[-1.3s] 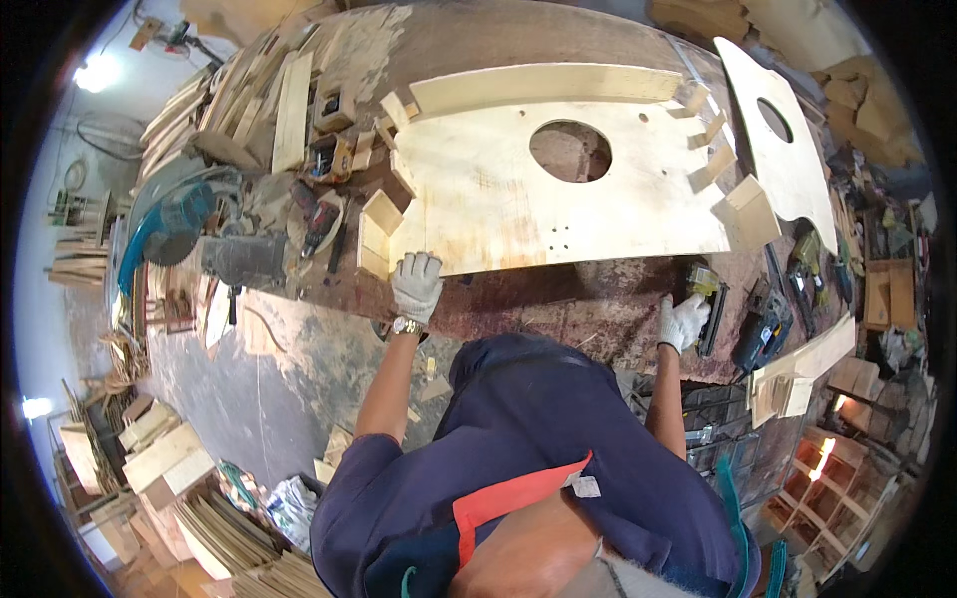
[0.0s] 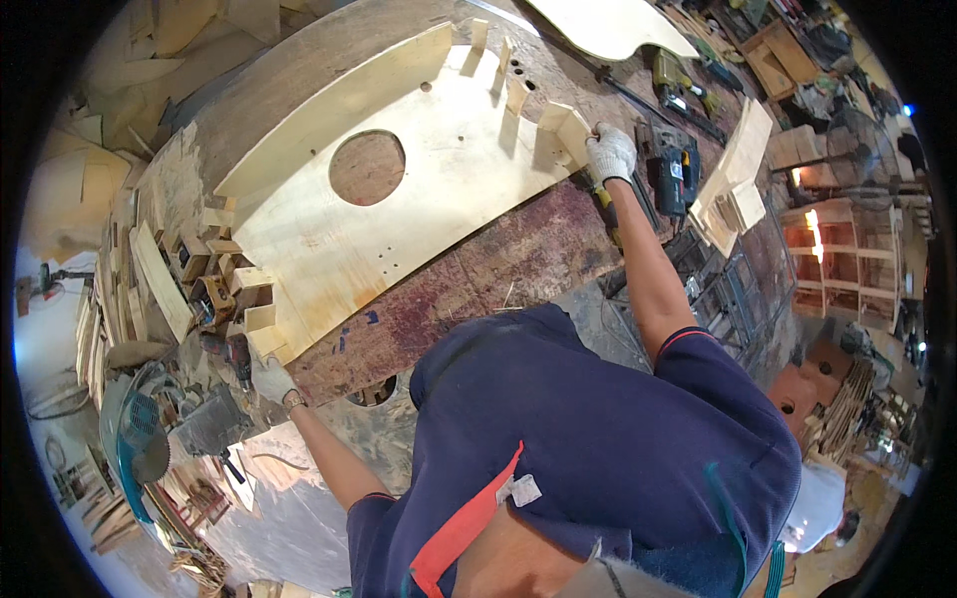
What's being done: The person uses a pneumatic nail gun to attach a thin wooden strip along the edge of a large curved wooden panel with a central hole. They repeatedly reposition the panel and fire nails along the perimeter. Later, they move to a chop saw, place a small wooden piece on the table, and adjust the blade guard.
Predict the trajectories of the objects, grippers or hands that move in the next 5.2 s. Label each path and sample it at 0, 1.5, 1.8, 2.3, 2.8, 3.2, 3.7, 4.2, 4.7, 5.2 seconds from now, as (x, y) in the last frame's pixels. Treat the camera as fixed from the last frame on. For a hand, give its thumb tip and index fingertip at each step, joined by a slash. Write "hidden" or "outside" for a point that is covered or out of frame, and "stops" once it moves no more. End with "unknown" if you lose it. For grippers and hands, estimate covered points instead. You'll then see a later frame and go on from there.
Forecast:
plywood base panel with side wall and blocks: (401, 202) (405, 237) (395, 244) stops
flat curved plywood panel with hole: (606, 22) (606, 22) outside outside (639, 76) (594, 131) (600, 36) (367, 167) (383, 231) (357, 268)
left hand: (269, 353)/(263, 358) (373, 325)/(344, 331) (389, 324)/(360, 322) (467, 177)/(437, 165) (554, 173)/(536, 168) (536, 208)/(507, 197) (476, 204)/(414, 182) (212, 300)/(225, 266) (310, 316)/(315, 302) (280, 352)/(281, 348)
right hand: (591, 138)/(596, 135) (636, 102)/(626, 109) (622, 56)/(609, 66) (611, 67)/(604, 73) (748, 174)/(718, 174) (683, 92)/(669, 85) outside (490, 188)/(451, 178) (521, 215)/(529, 184) (612, 158)/(615, 171)

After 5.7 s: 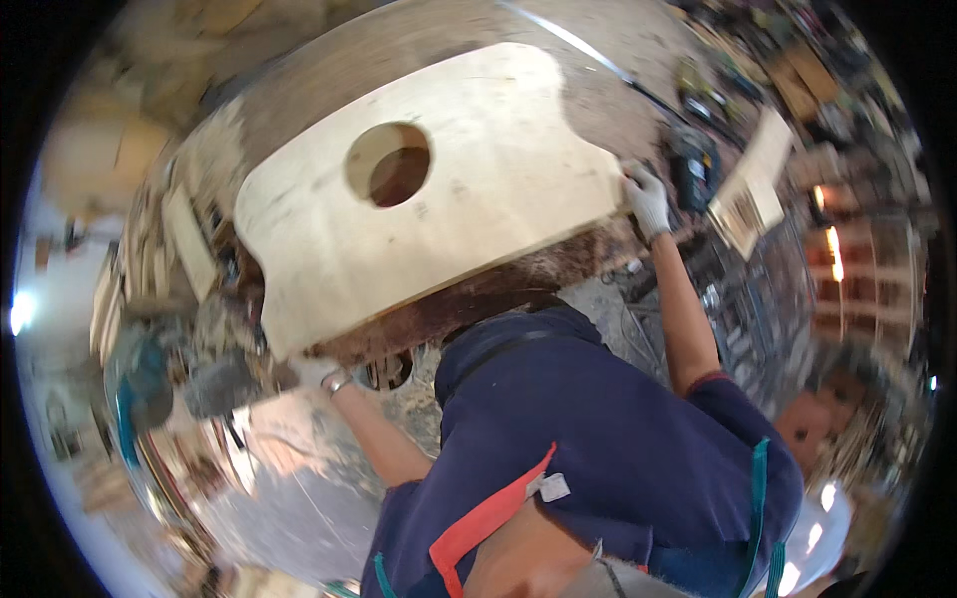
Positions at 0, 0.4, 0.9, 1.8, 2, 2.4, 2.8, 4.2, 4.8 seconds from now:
flat curved plywood panel with hole: (426, 202) (442, 189) (430, 201) (486, 157) (512, 161) (527, 164) (533, 167) (553, 156) (535, 187)
left hand: (299, 344)/(294, 342) (278, 341)/(281, 335) (268, 310)/(272, 303) (536, 256)/(538, 259) (566, 247)/(564, 252) (560, 246)/(559, 259) (558, 250)/(554, 254) (586, 252)/(571, 234) (586, 255)/(569, 240)
right hand: (626, 175)/(625, 169) (610, 149)/(616, 150) (622, 200)/(622, 201) (592, 190)/(591, 195) (582, 192)/(585, 200) (576, 192)/(574, 196) (575, 195)/(575, 198) (575, 195)/(574, 197) (610, 205)/(624, 176)

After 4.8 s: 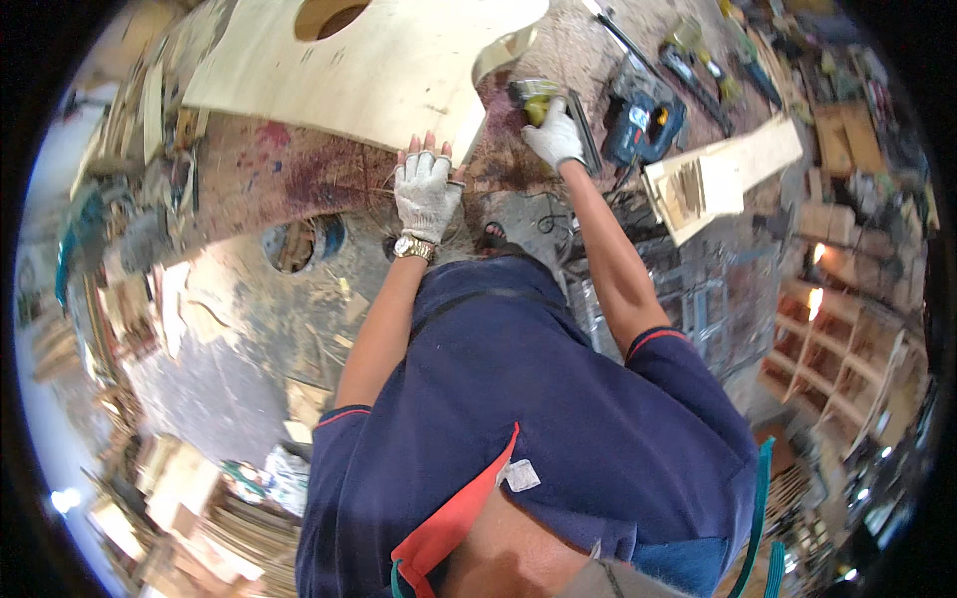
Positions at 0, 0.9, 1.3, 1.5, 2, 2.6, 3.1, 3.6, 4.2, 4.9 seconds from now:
plywood base panel with side wall and blocks: (501, 57) (501, 57) (501, 57) (501, 57) (501, 57) (329, 63) (340, 10) outside (302, 48) (325, 78)
flat curved plywood panel with hole: (359, 60) (359, 60) (359, 60) (359, 60) (359, 60) (288, 46) outside outside outside (399, 2)
yellow pneumatic nail gun: (550, 114) (507, 138) (505, 137) (516, 129) (554, 125) (544, 147) stops
left hand: (462, 168)/(444, 146) (468, 177)/(457, 140) (468, 174)/(462, 144) (467, 173)/(461, 143) (450, 172)/(425, 140) (208, 93)/(202, 97) (197, 100)/(194, 111) (289, 103)/(280, 122) (335, 82)/(336, 72) (419, 104)/(433, 79)
right hand: (525, 128)/(556, 104) (515, 156)/(521, 128) (510, 156)/(515, 116) (516, 146)/(527, 109) (524, 148)/(541, 105) (505, 160)/(498, 181) (525, 51)/(537, 67) outside (376, 67)/(380, 88) (487, 87)/(480, 94)

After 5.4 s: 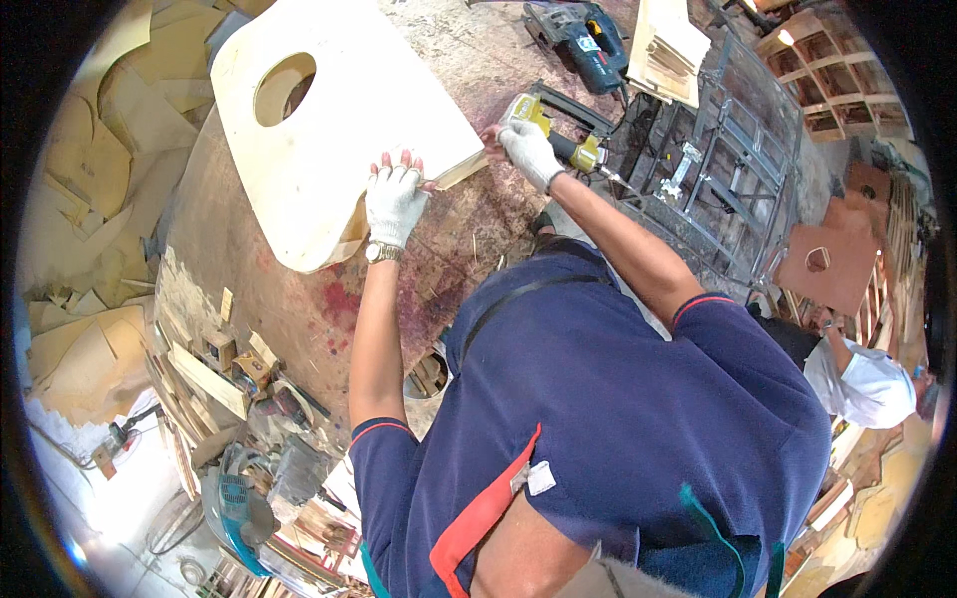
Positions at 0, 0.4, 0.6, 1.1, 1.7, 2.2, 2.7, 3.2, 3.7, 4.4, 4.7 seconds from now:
plywood base panel with side wall and blocks: (351, 232) (351, 232) (351, 232) (351, 232) (351, 232) (351, 232) (351, 232) (351, 232) (351, 232) (355, 223) (392, 194)
flat curved plywood panel with hole: (329, 120) (330, 114) (337, 120) (337, 120) (337, 120) (337, 120) (337, 120) (337, 120) (337, 120) (336, 137) (349, 129)
yellow pneumatic nail gun: (553, 129) (553, 129) (553, 129) (553, 129) (550, 125) (557, 129) (528, 143) (517, 141) (503, 148) (485, 153) (531, 163)
left hand: (428, 184)/(416, 161) (427, 182)/(414, 161) (425, 183)/(412, 162) (420, 187)/(408, 164) (419, 191)/(410, 167) (437, 181)/(426, 160) (442, 174)/(434, 153) (447, 172)/(439, 149) (451, 170)/(440, 147) (459, 186)/(435, 146) (301, 202)/(276, 214)
right hand: (489, 130)/(482, 142) (494, 160)/(483, 152) (493, 160)/(479, 155) (487, 149)/(472, 152) (537, 146)/(536, 117) (556, 135)/(561, 117) (525, 150)/(534, 118) (512, 148)/(517, 117) (495, 157)/(507, 126) (485, 164)/(497, 136) (525, 169)/(531, 139)

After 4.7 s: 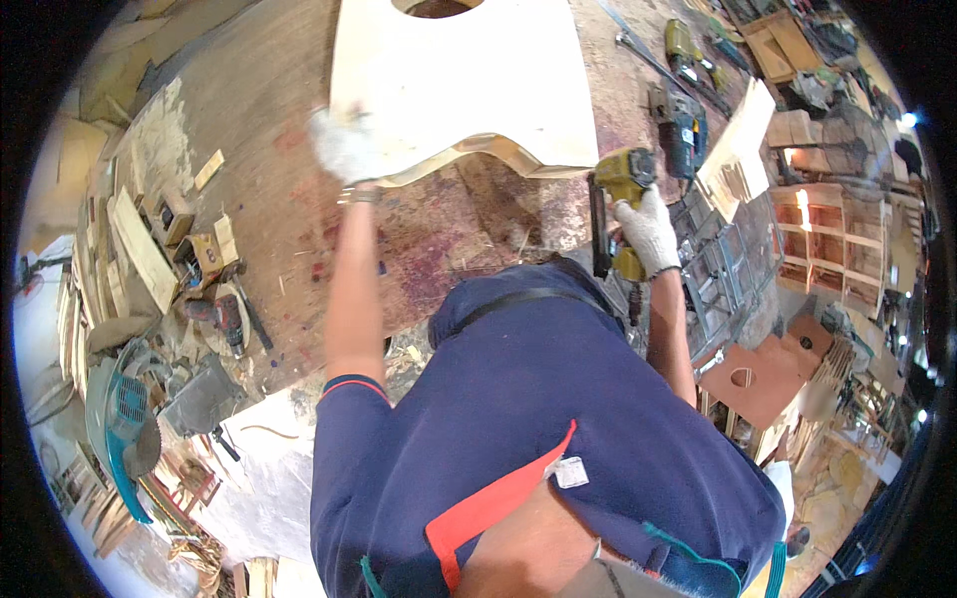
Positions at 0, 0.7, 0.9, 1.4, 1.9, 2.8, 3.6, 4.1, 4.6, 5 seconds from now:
plywood base panel with side wall and blocks: (471, 154) (532, 139) (546, 97) (480, 145) (453, 125) (436, 116) (414, 110) (388, 190) (425, 165) (470, 186)
flat curved plywood panel with hole: (456, 72) (487, 66) (515, 64) (531, 58) (509, 41) (451, 36) (388, 110) (400, 123) (414, 123) (431, 142)
yellow pneumatic nail gun: (622, 202) (646, 170) (651, 170) (632, 177) stops
left hand: (377, 106)/(338, 103) (403, 142)/(402, 145) (491, 161)/(487, 160) (389, 170)/(374, 170) (353, 112)/(341, 116) (311, 6)/(319, 13) (415, 253)/(401, 241) (481, 272)/(474, 253) (474, 260)/(470, 252) (384, 293)/(378, 291)
right hand: (617, 204)/(628, 183) (637, 168)/(652, 154) (642, 171)/(656, 160) (635, 170)/(641, 168) (581, 155)/(580, 162) (611, 177)/(625, 177) (509, 56)/(519, 25) (450, 134)/(447, 93) (450, 129)/(441, 90) (578, 68)/(568, 54)

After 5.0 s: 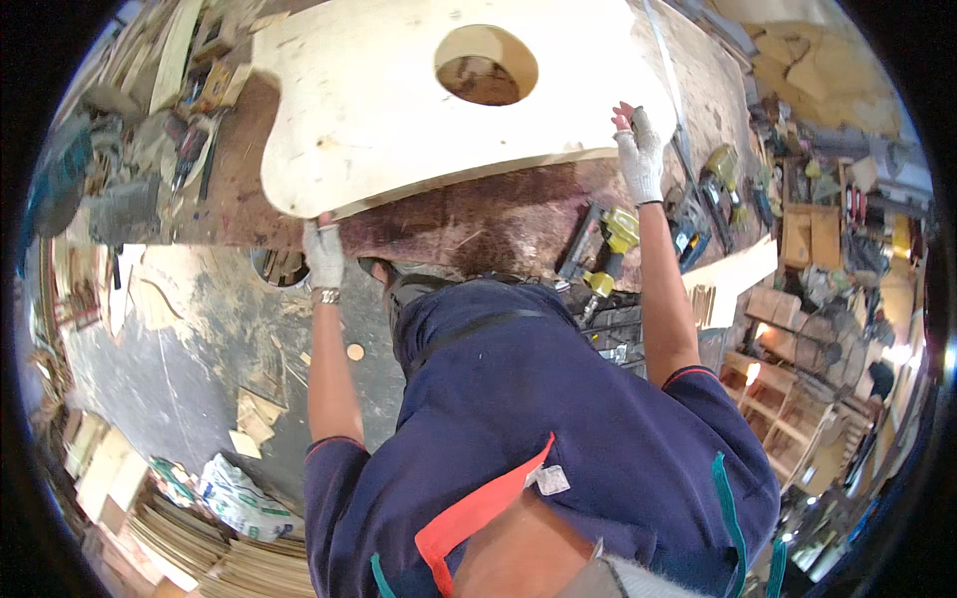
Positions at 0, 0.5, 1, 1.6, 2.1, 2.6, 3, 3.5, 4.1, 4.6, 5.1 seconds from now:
flat curved plywood panel with hole: (456, 105) (463, 83) (482, 83) (499, 84) (505, 77) (523, 73) (479, 98) (461, 82) (462, 77) (471, 77) (471, 81)
left hand: (328, 211)/(325, 210) (304, 203)/(287, 205) (282, 200)/(283, 200) (501, 159)/(487, 123) (566, 143)/(590, 105) (562, 145)/(588, 106) (583, 152)/(587, 109) (601, 153)/(598, 114) (342, 195)/(307, 200) (347, 183)/(340, 182) (340, 181)/(335, 181)
right hand: (622, 121)/(622, 107) (639, 173)/(640, 164) (621, 135)/(626, 125) (620, 136)/(625, 127) (614, 138)/(620, 128) (611, 143)/(619, 126) (631, 142)/(622, 138) (639, 125)/(630, 132) (651, 118)/(640, 118) (659, 124)/(652, 124) (652, 116)/(649, 119)

